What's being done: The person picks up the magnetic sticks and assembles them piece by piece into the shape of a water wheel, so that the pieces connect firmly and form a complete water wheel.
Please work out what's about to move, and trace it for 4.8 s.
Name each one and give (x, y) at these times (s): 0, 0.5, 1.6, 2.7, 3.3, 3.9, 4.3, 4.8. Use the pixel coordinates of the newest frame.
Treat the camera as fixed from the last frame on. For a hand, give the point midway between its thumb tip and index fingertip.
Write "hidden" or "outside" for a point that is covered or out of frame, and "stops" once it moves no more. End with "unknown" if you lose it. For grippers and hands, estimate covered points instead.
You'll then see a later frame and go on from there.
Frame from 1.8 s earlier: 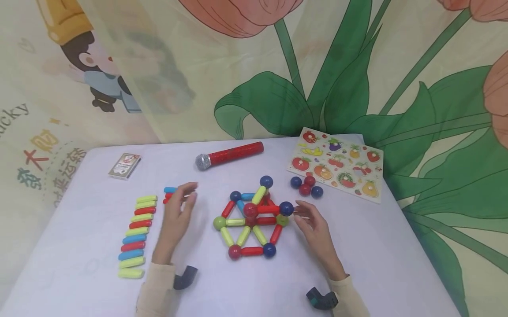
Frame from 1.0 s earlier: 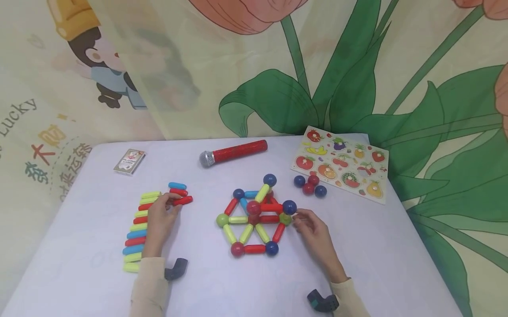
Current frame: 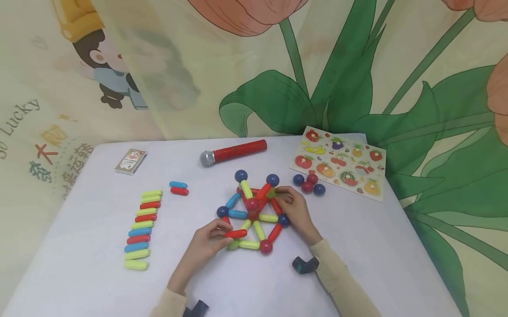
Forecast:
red magnetic stick: (237, 234) (264, 219) (272, 204) stops
red magnetic stick: (179, 191) (179, 191) (184, 192) (252, 198) (292, 200) (289, 206) stops
left hand: (232, 235) (257, 223) (182, 189) (245, 200) (222, 192) (195, 194) (214, 197) (209, 194)
right hand: (276, 195) (267, 216) (285, 197) (283, 199) (294, 199) (288, 204) (320, 190) (314, 193)

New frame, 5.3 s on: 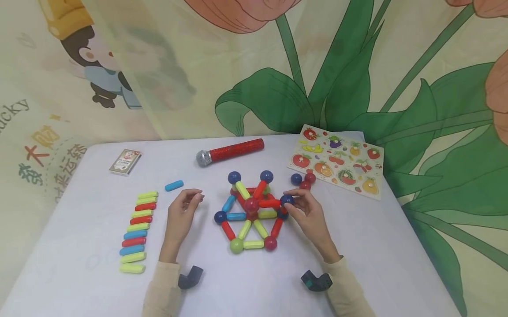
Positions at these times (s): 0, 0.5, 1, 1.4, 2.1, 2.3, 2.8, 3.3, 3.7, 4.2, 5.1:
light blue magnetic stick: (174, 186) (174, 186) (175, 185) (175, 185) (183, 184) (190, 185) (231, 206) stops
yellow-green magnetic stick: (133, 268) (133, 268) (133, 268) (133, 268) (133, 268) (133, 268) (133, 268) (133, 268) (133, 268) (133, 269) (182, 219)
left hand: (199, 193) (188, 192) (171, 185) (174, 183) (182, 181) (191, 184) (230, 208) (202, 209) (123, 256) (125, 269) (177, 222)
right hand: (285, 199) (286, 198) (293, 198) (283, 208) stops

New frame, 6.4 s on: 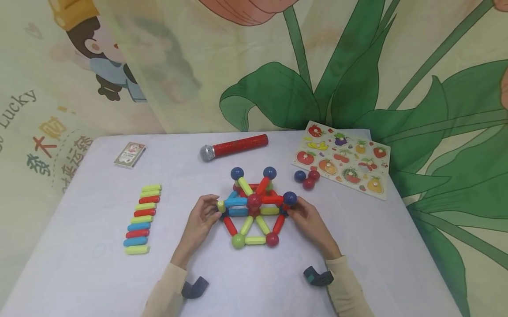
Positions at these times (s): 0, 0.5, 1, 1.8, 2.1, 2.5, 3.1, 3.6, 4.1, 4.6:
red magnetic ball: (309, 183) (308, 184) (305, 189) (216, 206) stops
yellow-green magnetic stick: (136, 250) (136, 250) (136, 250) (136, 250) (136, 250) (136, 250) (136, 250) (139, 249) (141, 248) (148, 249)
left hand: (219, 206) (224, 208) (223, 210) (221, 211) (222, 210) (222, 211) (222, 211) (152, 231) (133, 249) (147, 249)
right hand: (287, 205) (305, 191) (300, 189) (213, 209) (218, 207) (225, 206) (229, 205) (314, 195) (320, 200) (319, 202)

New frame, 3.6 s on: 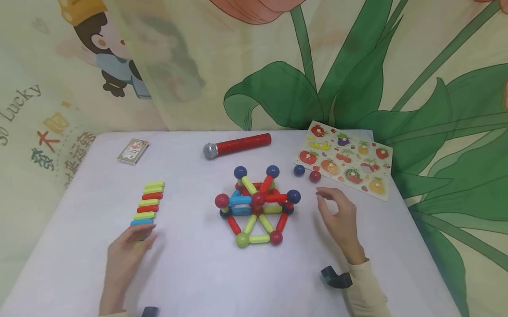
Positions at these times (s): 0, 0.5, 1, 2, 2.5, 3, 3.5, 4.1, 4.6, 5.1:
yellow-green magnetic stick: (142, 245) (145, 245) (151, 245) (228, 180) (234, 185) (235, 193) stops
left hand: (155, 228) (136, 246) (150, 246) (224, 181) (230, 183) (221, 185) (222, 213) (202, 217) (126, 238) (142, 235)
right hand: (317, 194) (323, 200) (322, 201) (322, 201) (322, 201) (318, 202) (286, 207) (289, 203) stops

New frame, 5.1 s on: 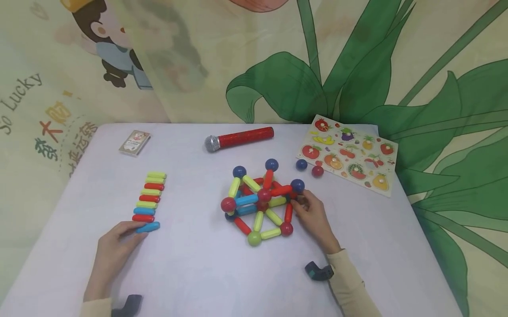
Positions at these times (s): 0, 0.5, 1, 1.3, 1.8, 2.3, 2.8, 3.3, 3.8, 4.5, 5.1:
magnetic stick and ball wheel structure: (263, 203) (263, 203) (263, 204) (263, 205) (263, 204) (262, 204) (262, 204) (262, 204) (263, 205) (261, 216) (260, 217)
light blue magnetic stick: (148, 227) (214, 172) (259, 163) (259, 166) (260, 170) (236, 207) stops
red magnetic stick: (143, 218) (143, 218) (143, 218) (143, 218) (143, 218) (143, 218) (146, 221) (155, 222) (217, 170) (221, 211) (244, 170)
left hand: (144, 228) (209, 175) (251, 164) (252, 168) (252, 169) (156, 197) (140, 223) (148, 222) (213, 172) (222, 210) (239, 173)
right hand: (290, 198) (291, 198) (290, 198) (290, 198) (290, 199) (290, 198) (290, 199) (290, 199) (289, 199) (275, 188) (276, 189)

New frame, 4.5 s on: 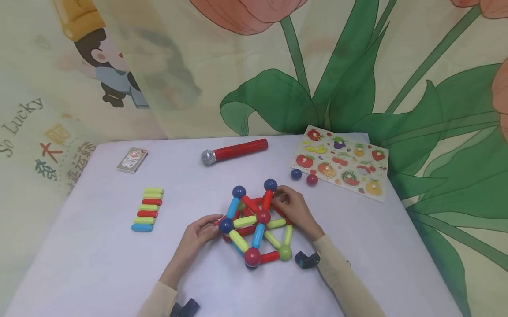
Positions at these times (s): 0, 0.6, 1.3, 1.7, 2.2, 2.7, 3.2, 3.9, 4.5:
magnetic stick and ball wheel structure: (258, 225) (257, 227) (257, 227) (257, 227) (257, 227) (257, 226) (256, 226) (251, 216) (254, 219)
red magnetic stick: (218, 222) (239, 180) (250, 187) stops
left hand: (220, 220) (235, 183) (247, 189) (249, 189) (250, 191) (230, 198) (234, 206) (221, 215) (223, 239)
right hand: (271, 197) (272, 197) (272, 198) (272, 198) (272, 197) (277, 201) (283, 215) (284, 215) (278, 188)

